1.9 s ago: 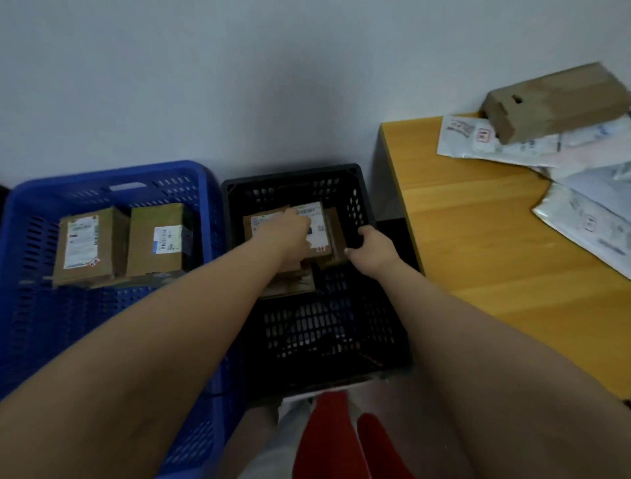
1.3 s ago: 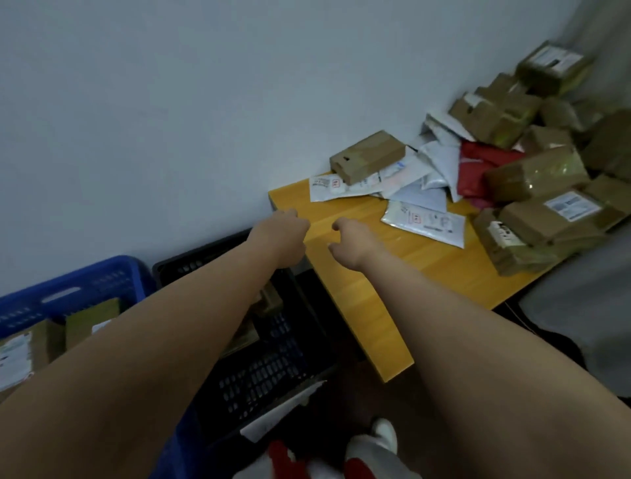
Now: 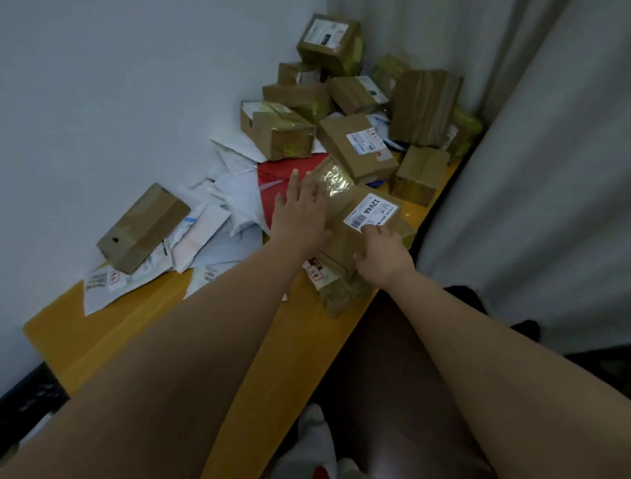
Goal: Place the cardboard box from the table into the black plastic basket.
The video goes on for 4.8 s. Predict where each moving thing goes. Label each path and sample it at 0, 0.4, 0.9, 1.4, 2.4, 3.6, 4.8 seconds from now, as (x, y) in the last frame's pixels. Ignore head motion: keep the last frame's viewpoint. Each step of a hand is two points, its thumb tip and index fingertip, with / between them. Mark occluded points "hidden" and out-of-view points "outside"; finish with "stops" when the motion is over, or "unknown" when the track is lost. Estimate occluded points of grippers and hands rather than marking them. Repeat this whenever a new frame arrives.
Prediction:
brown cardboard box with large white label and red stamp: (330, 183) (329, 181) (310, 185) (314, 212) (78, 281) outside outside
left hand: (327, 228)/(320, 178) (333, 226)/(309, 165) (305, 220)/(311, 176) (308, 238)/(267, 205) outside/(11, 323) outside outside
right hand: (356, 252)/(365, 229) (352, 255)/(361, 235) (357, 198)/(367, 204) (328, 215)/(354, 203) (106, 287)/(133, 277) outside outside

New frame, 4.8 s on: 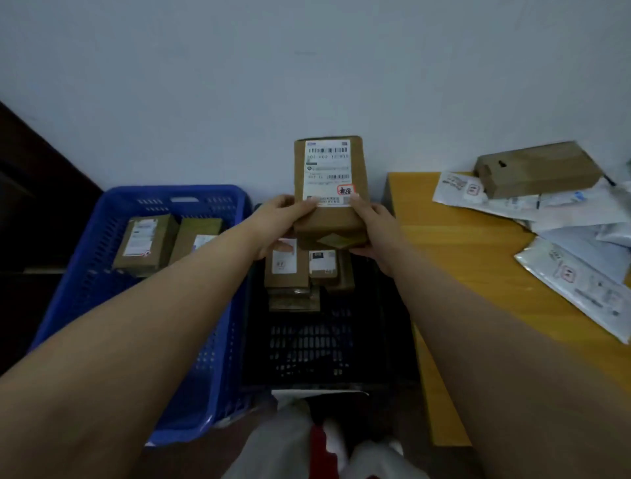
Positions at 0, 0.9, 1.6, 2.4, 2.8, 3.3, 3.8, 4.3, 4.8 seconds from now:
brown cardboard box with large white label and red stamp: (330, 190) (304, 235) (295, 230) (327, 240) (333, 250) (331, 247) (333, 251) (335, 255) (339, 246)
small cardboard box covered by a white 010 label: (323, 265) hidden (336, 248) (366, 215) (366, 216) (298, 235) (276, 244) (277, 243) (279, 235)
left hand: (317, 198)/(306, 201) (298, 256)/(294, 246) (289, 251)/(285, 240) (323, 254)/(316, 247) (320, 262)/(319, 255) (265, 238)/(267, 234) (275, 266)/(273, 250) (275, 262)/(272, 247) (292, 256)/(291, 241)
right hand: (349, 195)/(353, 205) (336, 253)/(343, 259) (340, 261)/(347, 258) (372, 235)/(374, 229) (372, 235)/(374, 231) (305, 250)/(305, 249) (306, 257)/(318, 255) (326, 286)/(335, 264) (331, 283)/(338, 262)

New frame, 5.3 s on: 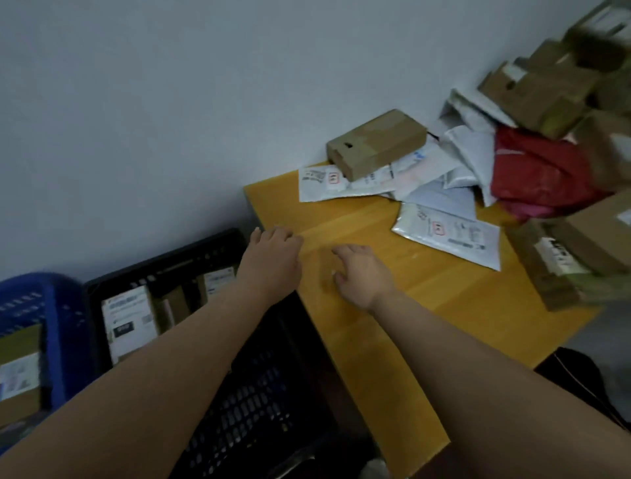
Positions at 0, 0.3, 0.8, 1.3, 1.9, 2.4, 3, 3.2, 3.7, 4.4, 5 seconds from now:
long cardboard box with small hole and 060-06B label: (377, 144) (377, 144) (377, 144) (371, 145) (385, 126) (497, 128) (534, 107) (460, 138) (142, 214) (215, 300) (227, 292)
left hand: (298, 256)/(300, 237) (389, 227)/(387, 206) (382, 181)/(378, 157) (360, 178)/(354, 143) (376, 134)/(368, 130) (510, 144)/(505, 148) (556, 152)/(551, 146) (460, 190)/(462, 182) (62, 282)/(60, 272) (193, 347)/(194, 328) (212, 334)/(215, 315)
right hand: (334, 269)/(332, 244) (435, 249)/(430, 225) (427, 195)/(425, 170) (405, 189)/(409, 161) (421, 152)/(420, 160) (571, 128)/(548, 122) outside/(598, 114) (555, 145)/(519, 139) (162, 234)/(196, 220) (222, 328)/(239, 308) (237, 326)/(242, 299)

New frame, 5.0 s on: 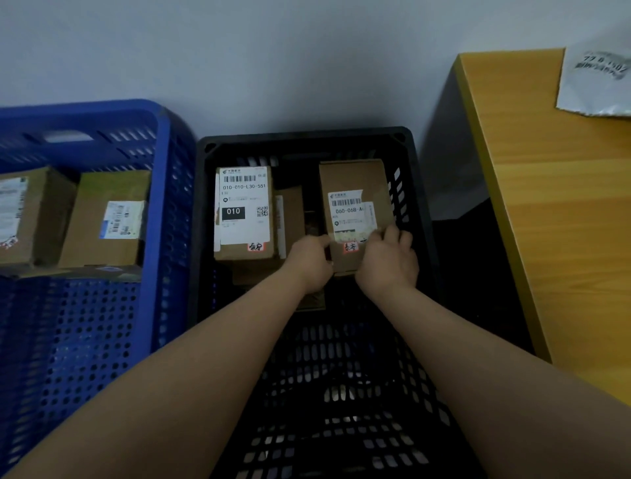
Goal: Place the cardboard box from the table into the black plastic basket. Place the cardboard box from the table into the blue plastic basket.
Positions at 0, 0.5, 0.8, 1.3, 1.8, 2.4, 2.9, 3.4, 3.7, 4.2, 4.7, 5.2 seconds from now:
left hand: (329, 262)/(336, 239) (323, 273)/(312, 215) (298, 285)/(309, 224) (463, 410)/(528, 291) unknown
right hand: (363, 265)/(377, 233) (365, 287)/(382, 245) (395, 313)/(415, 258) (591, 446)/(630, 332) unknown

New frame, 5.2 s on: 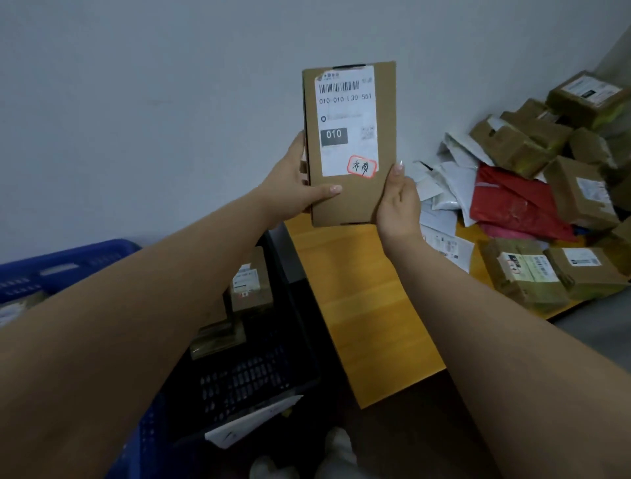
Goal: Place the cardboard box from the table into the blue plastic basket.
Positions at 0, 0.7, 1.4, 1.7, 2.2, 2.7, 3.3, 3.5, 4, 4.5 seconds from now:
flat cardboard box with 12V4A and 010 labels: (351, 144) (179, 198) outside (26, 345) (63, 307) (52, 313) (53, 322) (53, 322) (53, 322) hidden
left hand: (339, 188)/(315, 131) (185, 227)/(157, 198) outside (4, 363)/outside (56, 342)/(40, 326) (42, 345)/(39, 329) outside (13, 308)/(37, 276) (331, 306)/(339, 269) (527, 335)/(528, 301)
right hand: (399, 162)/(380, 179) (221, 179)/(223, 207) outside/(4, 322) (35, 342)/(61, 348) (76, 332)/(87, 312) (79, 336)/(85, 319) (61, 322)/(77, 303) (69, 318)/(91, 291) (351, 306)/(363, 272) (542, 337)/(548, 314)

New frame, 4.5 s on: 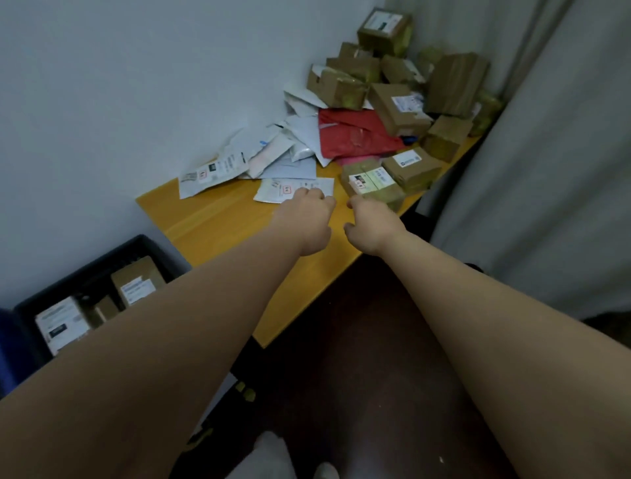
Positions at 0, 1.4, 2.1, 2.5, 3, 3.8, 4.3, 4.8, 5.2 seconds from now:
taped cardboard box with white and yellow label: (336, 87) (336, 87) (337, 84) (338, 87) (347, 75) (369, 50) (360, 57) (261, 120) (111, 177)
left hand: (331, 224)/(330, 198) (366, 87)/(362, 77) (338, 72)/(326, 87) (334, 81)/(325, 86) (334, 68)/(340, 72) (365, 55)/(354, 46) (359, 61)/(343, 57) (257, 103)/(238, 122) (85, 169)/(82, 196)
right hand: (346, 221)/(351, 204) (376, 96)/(376, 94) (361, 80)/(366, 89) (361, 80)/(366, 91) (362, 55)/(361, 66) (390, 39)/(387, 39) (381, 42)/(376, 42) (274, 101)/(277, 112) (123, 152)/(136, 159)

